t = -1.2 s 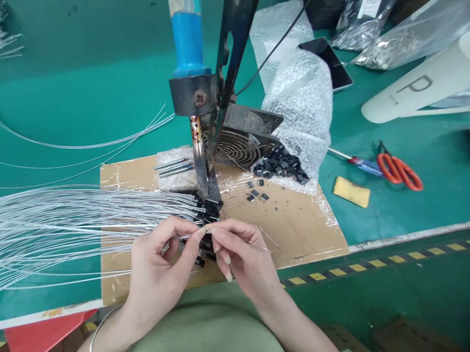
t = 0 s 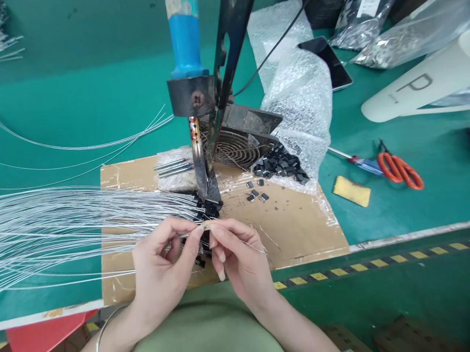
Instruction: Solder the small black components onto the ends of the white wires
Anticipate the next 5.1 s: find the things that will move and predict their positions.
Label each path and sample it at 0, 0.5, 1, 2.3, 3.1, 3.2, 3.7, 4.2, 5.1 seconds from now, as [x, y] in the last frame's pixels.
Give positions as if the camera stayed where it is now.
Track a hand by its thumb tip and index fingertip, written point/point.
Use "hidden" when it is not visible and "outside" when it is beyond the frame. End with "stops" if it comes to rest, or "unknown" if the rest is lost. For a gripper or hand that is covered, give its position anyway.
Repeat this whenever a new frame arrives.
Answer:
white wire: [182, 236] [181, 234] [182, 236] [179, 232] [180, 230] [180, 231] [180, 232] [179, 232] [178, 220]
thin solder wire: [245, 242] [245, 245] [245, 242] [304, 221] [281, 232] [273, 233] [249, 233] [249, 236] [250, 249]
small black component: [264, 198] [264, 198] [264, 198] [261, 195] [239, 214] [233, 217] [206, 223] [205, 223] [202, 211]
left hand: [194, 230]/[195, 238] [193, 229]/[192, 233] [194, 232]/[194, 235] [193, 228]/[194, 231] [192, 227]/[193, 230] [194, 226]/[194, 231] [196, 229]/[198, 235] [200, 228]/[201, 238] [199, 215]/[200, 221]
right hand: [213, 227]/[207, 230] [210, 228]/[205, 229] [211, 228]/[209, 235] [265, 196]/[265, 194] [240, 214]/[242, 209] [232, 216]/[234, 213] [208, 220]/[207, 219] [209, 219]/[206, 221] [225, 224]/[230, 238]

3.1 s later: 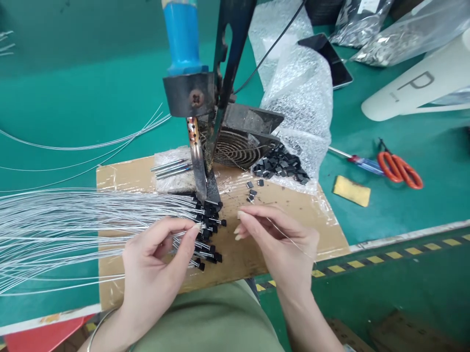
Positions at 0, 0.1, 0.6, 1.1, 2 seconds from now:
white wire: [178, 233] [179, 234] [178, 235] [178, 236] [177, 223]
thin solder wire: [282, 235] [275, 236] [250, 236] [250, 239] [251, 253]
small black component: [239, 216] [234, 220] [205, 227] [205, 227] [201, 214]
left hand: [192, 229]/[192, 233] [193, 229]/[194, 234] [195, 232]/[197, 238] [199, 231]/[200, 242] [198, 218]/[199, 224]
right hand: [240, 216]/[242, 211] [232, 218]/[234, 215] [208, 223]/[206, 222] [209, 222]/[206, 223] [225, 227]/[231, 242]

